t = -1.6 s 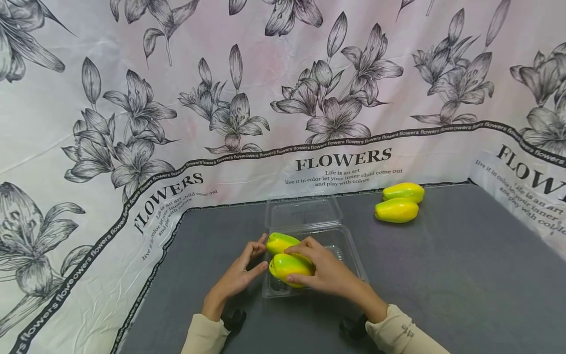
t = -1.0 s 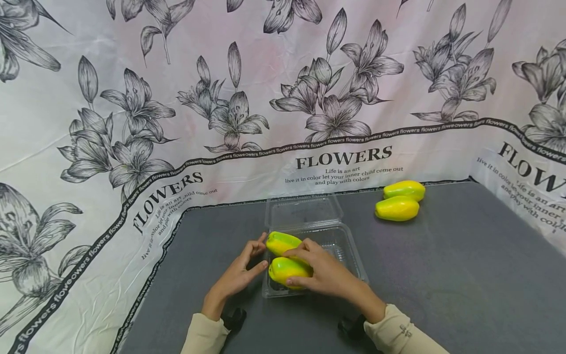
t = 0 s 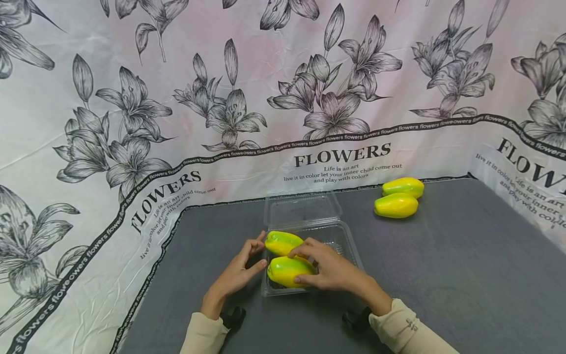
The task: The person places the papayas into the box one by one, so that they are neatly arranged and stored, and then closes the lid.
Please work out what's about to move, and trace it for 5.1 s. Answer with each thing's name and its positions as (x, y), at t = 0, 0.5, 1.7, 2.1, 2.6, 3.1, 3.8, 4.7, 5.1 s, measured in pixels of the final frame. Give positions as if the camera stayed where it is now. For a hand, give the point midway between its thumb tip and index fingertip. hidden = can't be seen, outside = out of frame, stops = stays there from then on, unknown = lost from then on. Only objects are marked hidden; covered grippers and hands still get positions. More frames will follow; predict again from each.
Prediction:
right hand: (296, 268) (296, 269) (307, 253) (314, 246) (323, 237) (333, 230) (346, 224) (356, 218) (361, 217)

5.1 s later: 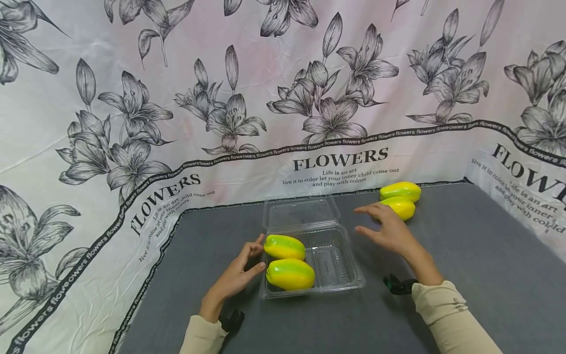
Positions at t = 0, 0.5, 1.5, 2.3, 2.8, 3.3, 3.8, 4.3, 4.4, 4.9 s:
right hand: (359, 219) (369, 218) (383, 215) (389, 209) stops

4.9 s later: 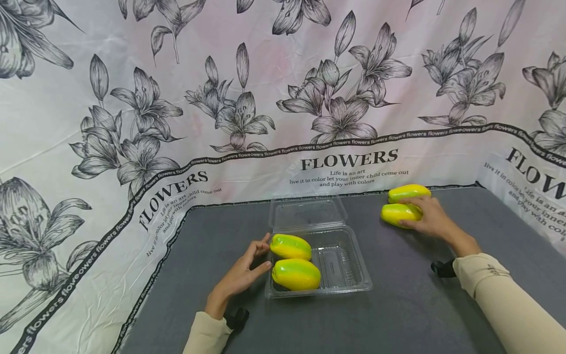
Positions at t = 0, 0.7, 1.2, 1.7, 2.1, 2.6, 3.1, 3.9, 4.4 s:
yellow-green papaya: (402, 214) (403, 216) (401, 216) (398, 215) (391, 216) (383, 216) (377, 215) (371, 219) (367, 220)
right hand: (401, 212) (402, 214) (400, 214) (398, 213) (392, 214) (385, 214) (379, 212) (373, 215) (369, 217)

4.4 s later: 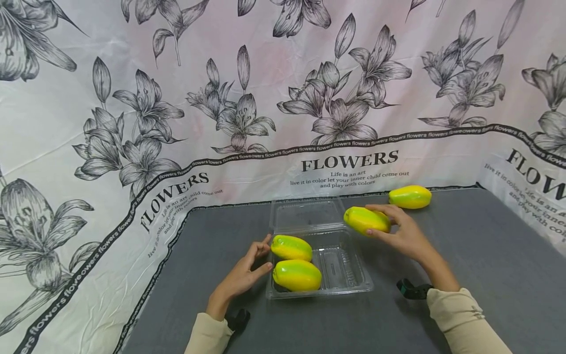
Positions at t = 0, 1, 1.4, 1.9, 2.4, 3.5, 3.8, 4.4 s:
yellow-green papaya: (367, 221) (346, 227) (335, 235) (329, 243) stops
right hand: (369, 218) (349, 224) (338, 234) (332, 240) stops

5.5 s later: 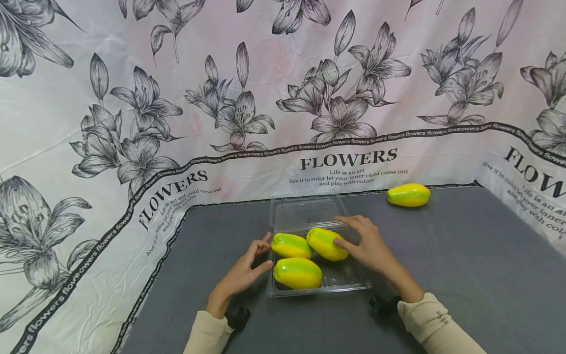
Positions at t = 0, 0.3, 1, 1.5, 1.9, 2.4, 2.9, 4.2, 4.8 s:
right hand: (338, 229) (347, 225) (363, 219) (375, 215) (387, 209) (396, 204) (403, 195) (406, 186) (409, 189)

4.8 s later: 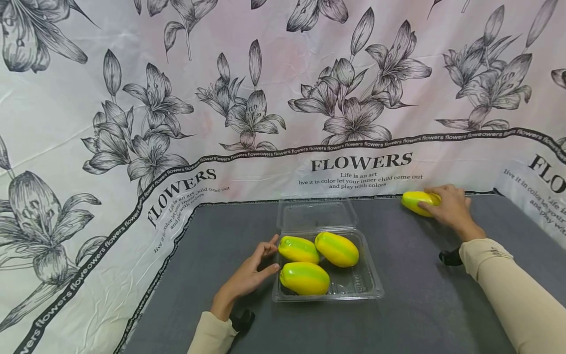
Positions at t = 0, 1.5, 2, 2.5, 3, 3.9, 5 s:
yellow-green papaya: (423, 204) (422, 204) (408, 210) (403, 214) (398, 217) (386, 222) (362, 238)
right hand: (424, 195) (426, 198) (413, 203) (410, 208) (405, 212) (393, 217) (369, 233)

